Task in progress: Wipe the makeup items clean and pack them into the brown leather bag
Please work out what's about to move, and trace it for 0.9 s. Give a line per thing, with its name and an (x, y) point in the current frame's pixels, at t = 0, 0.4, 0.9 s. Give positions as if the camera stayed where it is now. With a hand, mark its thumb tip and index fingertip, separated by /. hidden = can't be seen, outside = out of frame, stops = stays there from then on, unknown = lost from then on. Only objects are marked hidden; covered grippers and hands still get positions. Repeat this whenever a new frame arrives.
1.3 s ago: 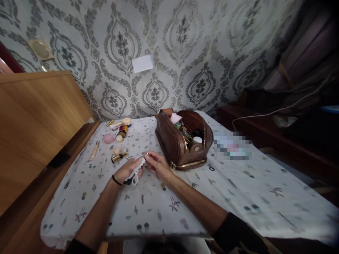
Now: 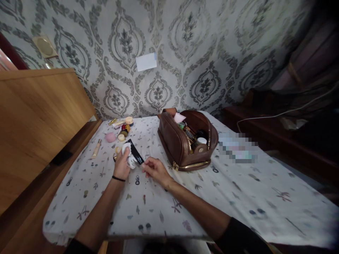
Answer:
white wipe: (130, 156) (142, 164) (135, 166)
left hand: (130, 146)/(131, 146) (149, 158)/(149, 156) (133, 148)/(140, 156)

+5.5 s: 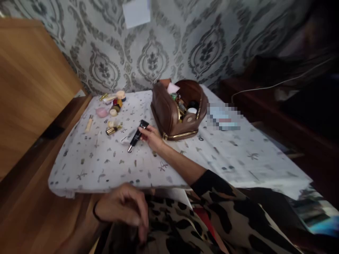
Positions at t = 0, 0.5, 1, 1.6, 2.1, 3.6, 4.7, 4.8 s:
black cosmetic tube: (138, 135) (138, 133) (137, 135) (138, 133) (140, 123) (191, 74) hidden hidden
right hand: (138, 127)/(140, 129) (138, 127)/(140, 128) (137, 129)/(140, 128) (137, 127)/(140, 128) (147, 112)/(146, 119) (194, 63)/(191, 67) (187, 82)/(184, 87) (190, 78)/(186, 85)

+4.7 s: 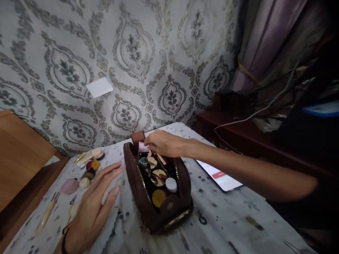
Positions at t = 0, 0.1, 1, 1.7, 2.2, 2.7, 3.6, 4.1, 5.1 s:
white wipe: (108, 222) (108, 222) (114, 223) (106, 227) (104, 233) (97, 238) outside stops
beige cosmetic tube: (47, 213) (47, 213) (47, 213) (47, 213) (47, 213) (49, 204) (97, 224) (102, 223) (104, 221)
left hand: (115, 187)/(124, 170) (99, 198)/(110, 182) outside/(98, 234) (75, 248)/(85, 238) (60, 196)/(65, 192) (44, 213)/(47, 213) (67, 223)/(80, 216) (67, 225)/(83, 211) (74, 217)/(75, 235)
right hand: (150, 147)/(148, 152) (150, 146)/(148, 152) outside (94, 227)/(91, 228) (95, 226)/(92, 231) (93, 226)/(90, 228) (87, 242)/(99, 235) (90, 240)/(101, 229) (92, 239)/(101, 229)

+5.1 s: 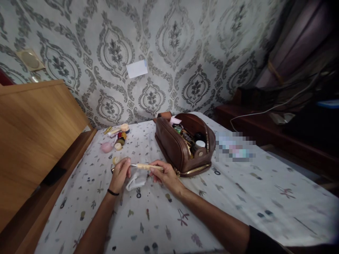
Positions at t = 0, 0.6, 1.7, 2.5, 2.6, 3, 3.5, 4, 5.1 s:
white wipe: (136, 181) (136, 181) (136, 181) (136, 181) (138, 179) (134, 167) (145, 180) (132, 164) (134, 157)
beige cosmetic tube: (147, 167) (147, 167) (148, 167) (149, 162) (149, 161) (147, 164) (138, 163) (145, 161) (141, 170)
left hand: (130, 159)/(129, 171) (133, 160)/(133, 162) (133, 162)/(134, 161) (139, 172)/(135, 164) (142, 178)/(137, 172) (134, 162)/(134, 162) (146, 170)/(149, 171) (136, 162)/(132, 161) (130, 160)/(128, 159)
right hand: (149, 168)/(149, 168) (150, 167)/(149, 168) (151, 164)/(152, 169) (155, 161)/(153, 165) (155, 162)/(152, 162) (150, 167)/(148, 168) (146, 173)/(145, 176) (150, 167)/(148, 168) (148, 169)/(146, 176)

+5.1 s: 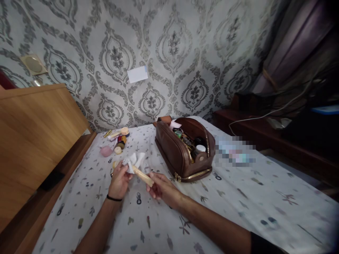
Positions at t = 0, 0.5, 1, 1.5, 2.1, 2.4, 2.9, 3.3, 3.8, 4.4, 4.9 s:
white wipe: (135, 162) (143, 169) (139, 164) (137, 163) (145, 167) (145, 164) (136, 164) (137, 165) (136, 165) (137, 182) (142, 193)
beige cosmetic tube: (142, 176) (144, 176) (142, 177) (139, 175) (142, 177) (144, 171) (140, 175) (141, 178) (137, 175) (129, 182) (133, 193)
left hand: (130, 164)/(128, 163) (137, 168)/(137, 167) (130, 164)/(130, 166) (129, 164)/(129, 165) (135, 167)/(135, 170) (139, 173)/(139, 166) (130, 164)/(130, 162) (129, 163)/(131, 161) (129, 162)/(130, 161) (132, 164)/(136, 170) (147, 182)/(151, 186)
right hand: (148, 174)/(146, 181) (145, 185)/(147, 182) (144, 185)/(147, 184) (142, 186)/(147, 181) (147, 178)/(146, 185) (150, 174)/(147, 179) (146, 178)/(149, 187) (146, 179)/(145, 185) (143, 182)/(145, 187) (147, 176)/(151, 184) (148, 175)/(147, 173)

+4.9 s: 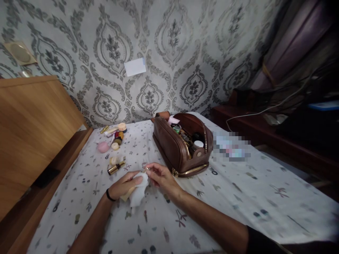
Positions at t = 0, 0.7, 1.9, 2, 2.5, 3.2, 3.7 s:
white wipe: (139, 189) (122, 173) (137, 181) (138, 182) (144, 182) (150, 177) hidden
beige cosmetic tube: (130, 189) (133, 169) (145, 161) (146, 160) (158, 169) (238, 142) (195, 105)
left hand: (144, 178)/(148, 181) (122, 157)/(122, 158) unknown
right hand: (145, 170)/(145, 169) (143, 175)/(148, 175) (145, 174)/(147, 171) (148, 170)/(148, 163) (180, 162)/(174, 170) (272, 138)/(256, 146) (200, 96)/(199, 103)

